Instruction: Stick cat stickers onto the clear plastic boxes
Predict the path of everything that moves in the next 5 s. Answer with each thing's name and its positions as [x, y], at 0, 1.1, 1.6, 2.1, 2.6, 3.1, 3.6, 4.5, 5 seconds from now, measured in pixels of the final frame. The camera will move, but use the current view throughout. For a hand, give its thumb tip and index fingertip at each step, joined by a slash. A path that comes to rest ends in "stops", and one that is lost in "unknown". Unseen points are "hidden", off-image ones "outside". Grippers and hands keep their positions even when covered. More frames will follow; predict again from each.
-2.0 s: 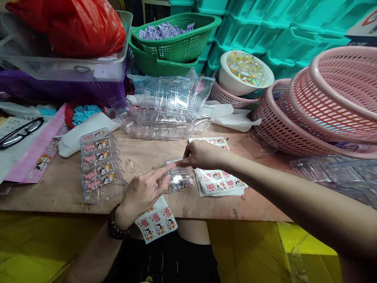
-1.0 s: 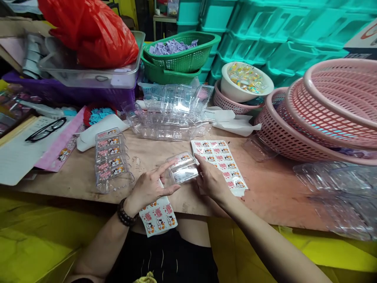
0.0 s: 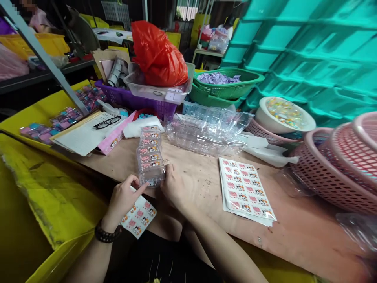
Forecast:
cat sticker sheet: [139, 217] hidden [220, 198] [196, 218] [220, 234] [214, 237] [202, 233] [229, 226] [223, 228]
clear plastic box: [153, 173] [156, 184] [156, 184] [156, 184] [156, 184] [156, 184] [156, 184] [154, 178] [154, 177]
right hand: [166, 177]/[160, 172] [255, 128]/[249, 123] [249, 161]/[242, 153] [225, 195]/[221, 183] [237, 202]/[233, 183] unknown

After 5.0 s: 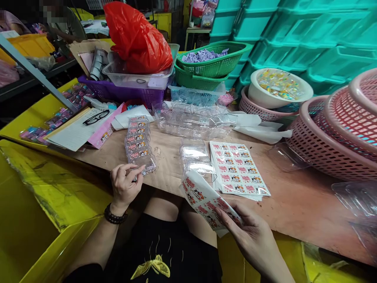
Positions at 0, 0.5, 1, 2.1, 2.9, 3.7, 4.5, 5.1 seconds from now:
cat sticker sheet: [206, 203] [202, 204] [199, 205] [201, 230] [180, 228] [195, 201] [197, 202] [183, 228]
clear plastic box: [199, 167] [199, 167] [199, 167] [199, 167] [199, 167] [202, 173] [205, 174] [206, 184]
left hand: [138, 171]/[144, 166] [138, 167]/[143, 164] [141, 173]/[140, 163] [195, 218]/[195, 215] [181, 184]/[187, 182] [186, 169]/[189, 166] [190, 170]/[190, 171] [198, 186]/[195, 175]
right hand: [216, 209]/[212, 205] [211, 209]/[206, 208] [208, 210]/[203, 208] [218, 219]/[211, 215] [210, 185]/[210, 185] [213, 184]/[220, 184] [217, 180]/[223, 178] [216, 189]/[222, 185]

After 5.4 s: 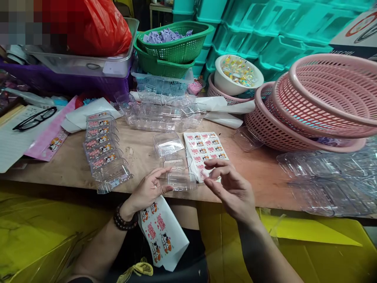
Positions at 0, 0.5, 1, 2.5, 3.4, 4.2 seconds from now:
cat sticker sheet: [163, 233] [157, 238] [156, 239] [160, 250] [175, 204] [183, 211]
clear plastic box: [179, 180] [177, 187] [175, 187] [149, 151] [99, 100] [99, 100]
left hand: [173, 186]/[172, 168] [172, 195]/[172, 174] [171, 197]/[171, 175] [162, 198]/[160, 179] [167, 187]/[163, 172] [165, 185]/[164, 187]
right hand: [203, 181]/[206, 181] [176, 187]/[184, 190] [173, 187]/[182, 190] [161, 151]/[159, 142] [179, 203]/[184, 198] [198, 196]/[203, 205]

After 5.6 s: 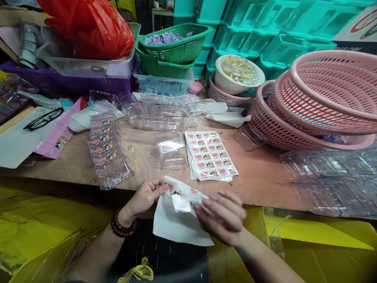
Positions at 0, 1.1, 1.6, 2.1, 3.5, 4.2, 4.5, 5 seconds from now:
cat sticker sheet: [181, 211] [150, 225] [146, 224] [145, 220] [143, 222] [141, 229] [148, 220] [178, 198]
clear plastic box: [175, 162] [176, 172] [181, 186] [179, 184] [180, 183] [97, 119] [92, 113] [100, 108]
left hand: [169, 186]/[172, 188] [171, 177]/[169, 164] [176, 195]/[177, 168] [174, 197]/[175, 166] [173, 190]/[175, 171] [140, 172]/[151, 178] [141, 163]/[142, 180] [165, 175]/[156, 158]
right hand: [192, 198]/[191, 201] [192, 177]/[205, 154] [186, 185]/[191, 192] [182, 181]/[186, 187] [187, 178]/[201, 173] [114, 119]/[109, 113] [91, 111]/[105, 108] [194, 195]/[194, 201]

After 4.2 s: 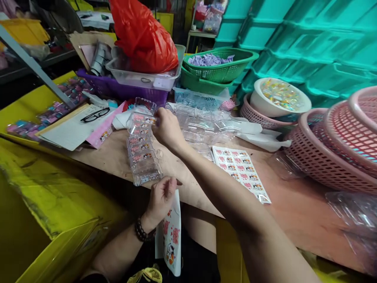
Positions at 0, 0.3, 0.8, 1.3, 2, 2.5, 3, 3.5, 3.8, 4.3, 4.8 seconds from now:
cat sticker sheet: [170, 234] [178, 226] [210, 213] [218, 250] [196, 223] [196, 208] [195, 225] [190, 227] [187, 227] stops
clear plastic box: [142, 123] [141, 117] [144, 113] stops
clear plastic box: [198, 156] [198, 156] [198, 156] [198, 156] [200, 163] [199, 172] [204, 182] [207, 195] [202, 193] stops
left hand: [175, 178]/[181, 185] [176, 169]/[172, 186] [202, 187]/[191, 168] [210, 216]/[209, 219] [193, 173]/[183, 155] [190, 172]/[188, 161] [203, 193]/[198, 172] [200, 201]/[202, 179] [195, 198]/[203, 181] stops
right hand: [157, 125]/[154, 119] [144, 116]/[152, 115] [226, 214]/[225, 220] [231, 227]/[218, 225] [216, 162]/[235, 142] [218, 171]/[238, 153] [217, 181]/[236, 164] [216, 196]/[214, 202] [206, 191]/[209, 197] [204, 189]/[207, 195] [203, 189]/[207, 195]

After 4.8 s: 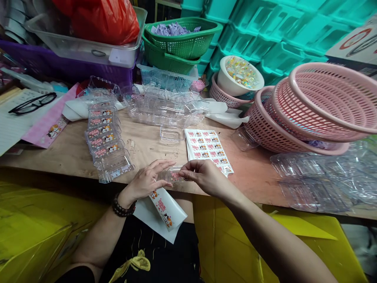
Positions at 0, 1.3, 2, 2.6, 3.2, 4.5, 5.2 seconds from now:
cat sticker sheet: [163, 212] [167, 204] [185, 208] [188, 217] [191, 207] [149, 198] [147, 222]
clear plastic box: [176, 174] [167, 132] [101, 111] stops
clear plastic box: [170, 136] [170, 136] [170, 136] [170, 136] [170, 136] [180, 151] [177, 173]
left hand: [169, 180]/[175, 162] [157, 177]/[143, 154] [172, 170]/[169, 168] [180, 178]/[178, 177] [175, 178]/[173, 177] [176, 156]/[170, 145] [171, 178]/[175, 160]
right hand: [175, 172]/[180, 176] [162, 144]/[165, 124] [177, 191]/[179, 173] [187, 190]/[192, 195] [210, 177]/[203, 179] [201, 155]/[202, 150] [181, 174]/[184, 177]

